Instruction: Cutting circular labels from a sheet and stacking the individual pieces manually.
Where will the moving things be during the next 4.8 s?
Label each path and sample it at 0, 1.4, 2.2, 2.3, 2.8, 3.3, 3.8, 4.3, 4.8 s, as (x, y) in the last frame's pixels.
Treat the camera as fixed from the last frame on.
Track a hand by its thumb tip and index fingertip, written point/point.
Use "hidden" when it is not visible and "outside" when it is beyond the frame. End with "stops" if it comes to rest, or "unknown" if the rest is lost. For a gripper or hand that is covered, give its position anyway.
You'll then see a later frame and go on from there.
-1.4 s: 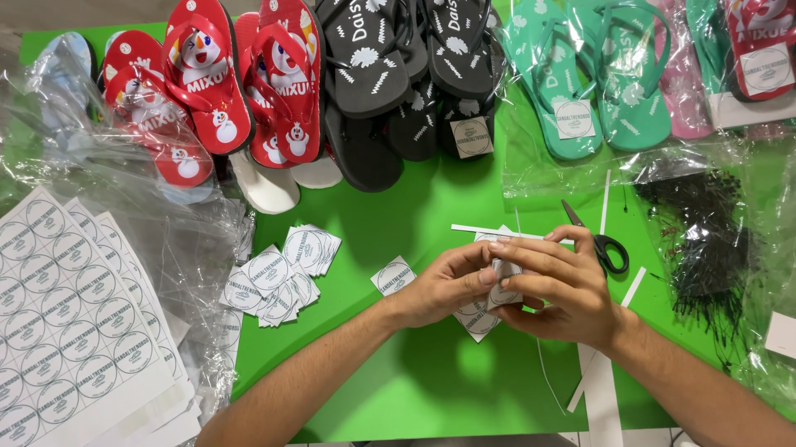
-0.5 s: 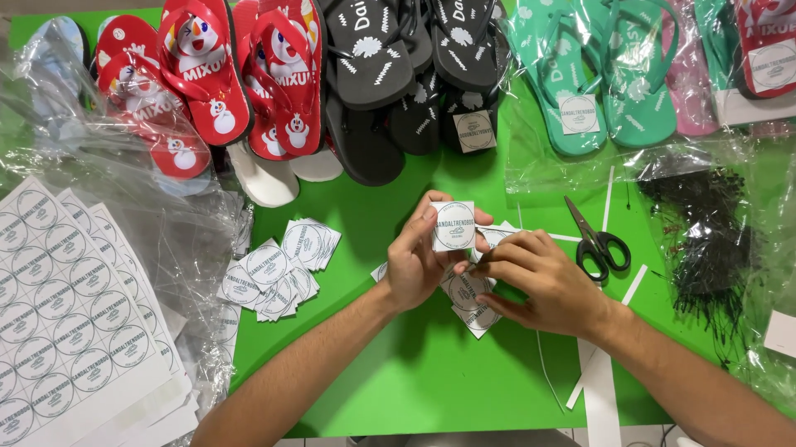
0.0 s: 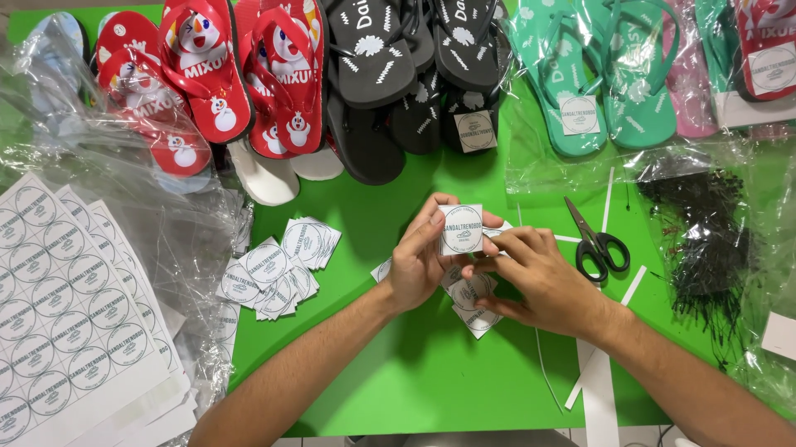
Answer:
stack of cut paper labels: (460, 228) (497, 258) (499, 258) (499, 257) (502, 256) (474, 237) (446, 225) (448, 228) (451, 229)
square label with round logo: (469, 292) (508, 243) hidden hidden hidden hidden hidden hidden hidden
square label with round logo: hidden (472, 287) (472, 287) (472, 287) (472, 287) (472, 287) (472, 287) (475, 283) (488, 297)
left hand: (439, 214)/(458, 212) (498, 249)/(502, 250) (504, 263)/(501, 256) (503, 263)/(500, 256) (511, 278)/(501, 264) (476, 231)/(477, 235) (435, 212)/(451, 217) (438, 215)/(453, 220) (440, 217)/(455, 222)
right hand: (476, 297)/(477, 265) (510, 249)/(521, 235) (493, 274)/(502, 260) (493, 275)/(499, 263) (492, 277)/(498, 275) (517, 264)/(532, 250) (477, 294)/(475, 281) (474, 297)/(468, 268) (488, 282)/(489, 280)

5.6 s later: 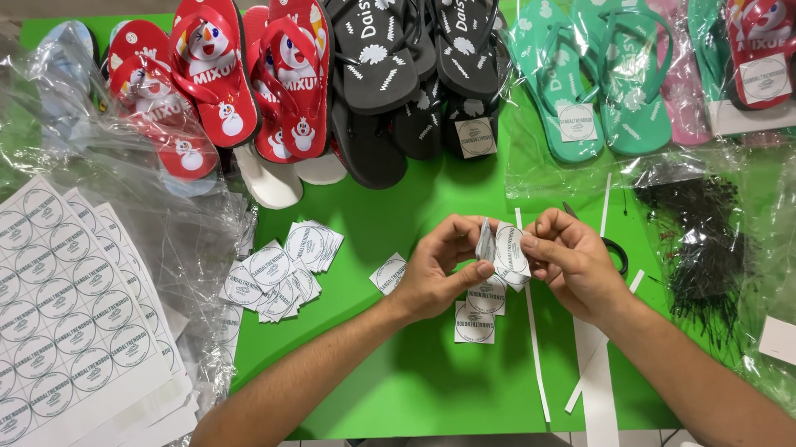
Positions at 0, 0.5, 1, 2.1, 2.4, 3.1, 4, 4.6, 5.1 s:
stack of cut paper labels: (485, 242) (499, 250) (501, 252) (494, 260) (485, 251) (462, 234) (472, 242) (498, 267) (495, 269)
square label with round logo: hidden hidden hidden hidden (520, 260) (510, 255) (530, 254) (504, 258) hidden
left hand: (492, 268)/(475, 251) (508, 282)/(491, 259) (511, 286)/(495, 261) (500, 262)/(496, 258) (487, 240)/(491, 246) (450, 220)/(467, 225) (471, 234)/(477, 237) (504, 275)/(502, 268) (508, 278)/(501, 266)
right hand: (525, 237)/(540, 233) (517, 245)/(540, 248) (512, 244)/(536, 248) (492, 280)/(499, 276) (505, 273)/(506, 259) (504, 260)/(508, 236) (557, 245)/(577, 238) (505, 264)/(524, 249) (488, 285)/(498, 259)

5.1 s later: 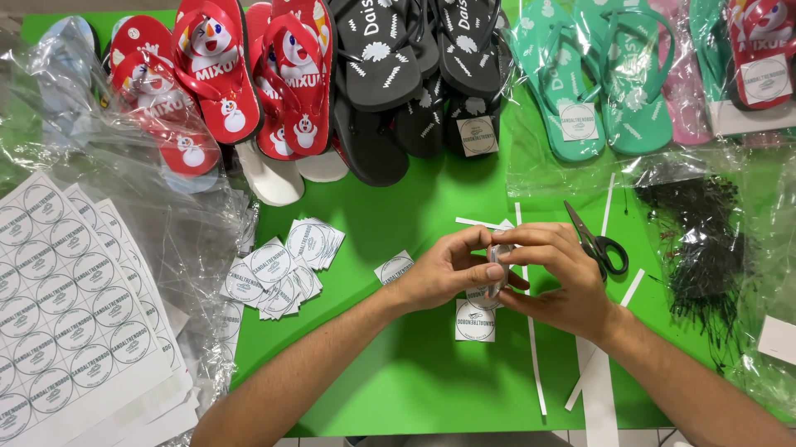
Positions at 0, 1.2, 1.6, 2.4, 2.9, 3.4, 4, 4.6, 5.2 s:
stack of cut paper labels: (496, 267) (467, 236) (466, 236) (466, 236) (469, 234) (468, 237) (470, 238) stops
square label with round logo: (503, 241) (503, 241) (491, 260) (493, 248) (506, 248) (520, 239) (512, 240) (517, 239) (550, 225)
square label with round logo: (484, 296) (484, 296) (484, 296) (492, 282) (493, 270) (508, 259) (503, 260) (508, 257) (490, 289)
long thin white paper strip: (531, 320) (531, 320) (531, 320) (531, 320) (534, 315) (532, 307) (527, 304) (526, 303) (512, 319)
short thin white paper strip: (510, 228) (514, 218) (511, 219) (515, 226) (522, 230) (532, 239) (529, 241) (527, 242) (492, 238)
left hand: (510, 276)/(503, 265) (470, 232)/(474, 235) (468, 231)/(476, 234) (467, 230)/(474, 233) (469, 230)/(477, 233) (469, 230)/(477, 234) (473, 231)/(479, 234) (474, 234)/(478, 241) (478, 239)/(480, 240)
right hand: (489, 283)/(500, 257) (498, 262)/(496, 222) (491, 263)/(491, 228) (495, 257)/(494, 226) (507, 246)/(501, 232) (522, 237)/(517, 220) (515, 243)/(514, 223) (520, 238)/(518, 212) (555, 225)/(562, 201)

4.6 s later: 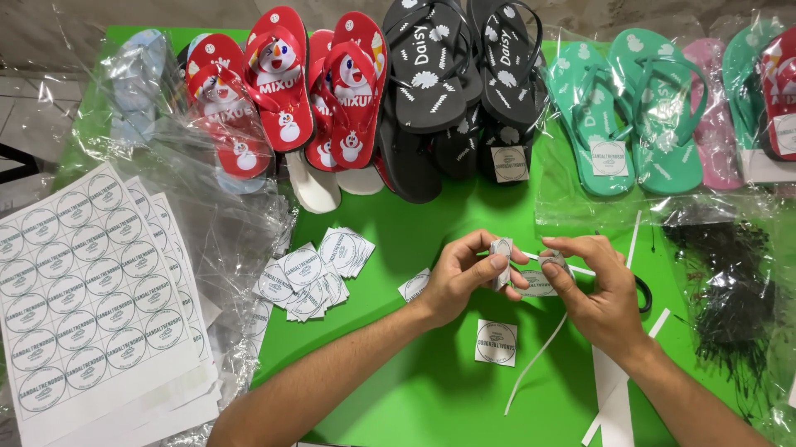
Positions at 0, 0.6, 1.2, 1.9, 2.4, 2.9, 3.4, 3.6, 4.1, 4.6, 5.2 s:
stack of cut paper labels: (501, 262) (504, 263) (513, 261) (514, 262) (513, 262) (525, 281) (528, 286) (528, 292) (523, 281) (509, 263) (508, 264)
square label with round logo: (553, 263) (583, 253) (545, 284) (540, 290) (529, 285) (537, 277) hidden hidden hidden hidden hidden
square label with round logo: (537, 282) (516, 312) (516, 312) (516, 312) (516, 312) (516, 312) (516, 312) (516, 312) (516, 312) (516, 312) (509, 314)
long thin white paper strip: (562, 323) (553, 338) stops
short thin white paper strip: (566, 266) (539, 257) stops
left hand: (505, 257)/(507, 264) (509, 261)/(509, 263) (520, 280)/(516, 272) (520, 283)/(514, 274) (519, 280)/(520, 271) (525, 294)/(518, 286) (528, 297)/(521, 289) (529, 301)/(519, 290) (526, 297)/(516, 287) (508, 263)/(511, 225) (507, 256)/(528, 243)
right hand: (549, 265)/(548, 240) (585, 255)/(592, 233) (545, 301)/(549, 267) (544, 310)/(539, 265) (546, 287)/(538, 263) (542, 286)/(546, 268) (524, 316)/(544, 291) (516, 319)/(538, 298) (535, 323)/(542, 286) (513, 314)/(520, 299) (509, 331)/(507, 292)

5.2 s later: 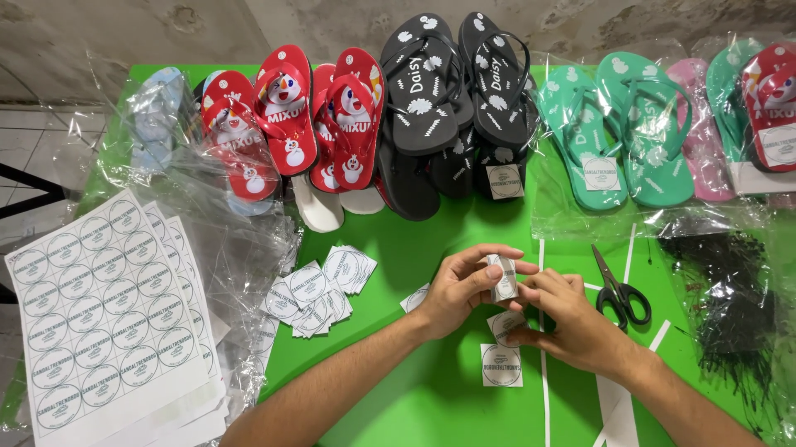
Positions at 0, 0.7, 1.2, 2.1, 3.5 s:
stack of cut paper labels: (502, 277) (493, 269) (516, 281) (523, 286) (497, 267)
square label with round logo: (507, 327) (539, 293) (532, 285) (530, 286) hidden
left hand: (501, 270)/(522, 257) (491, 262)/(513, 237) (525, 297)/(533, 255) (527, 310)/(536, 260) (496, 265)/(489, 243)
right hand: (510, 345)/(506, 306) (550, 280)/(549, 267) (553, 279)/(555, 271) (530, 294)/(542, 302) (532, 304)/(548, 294)

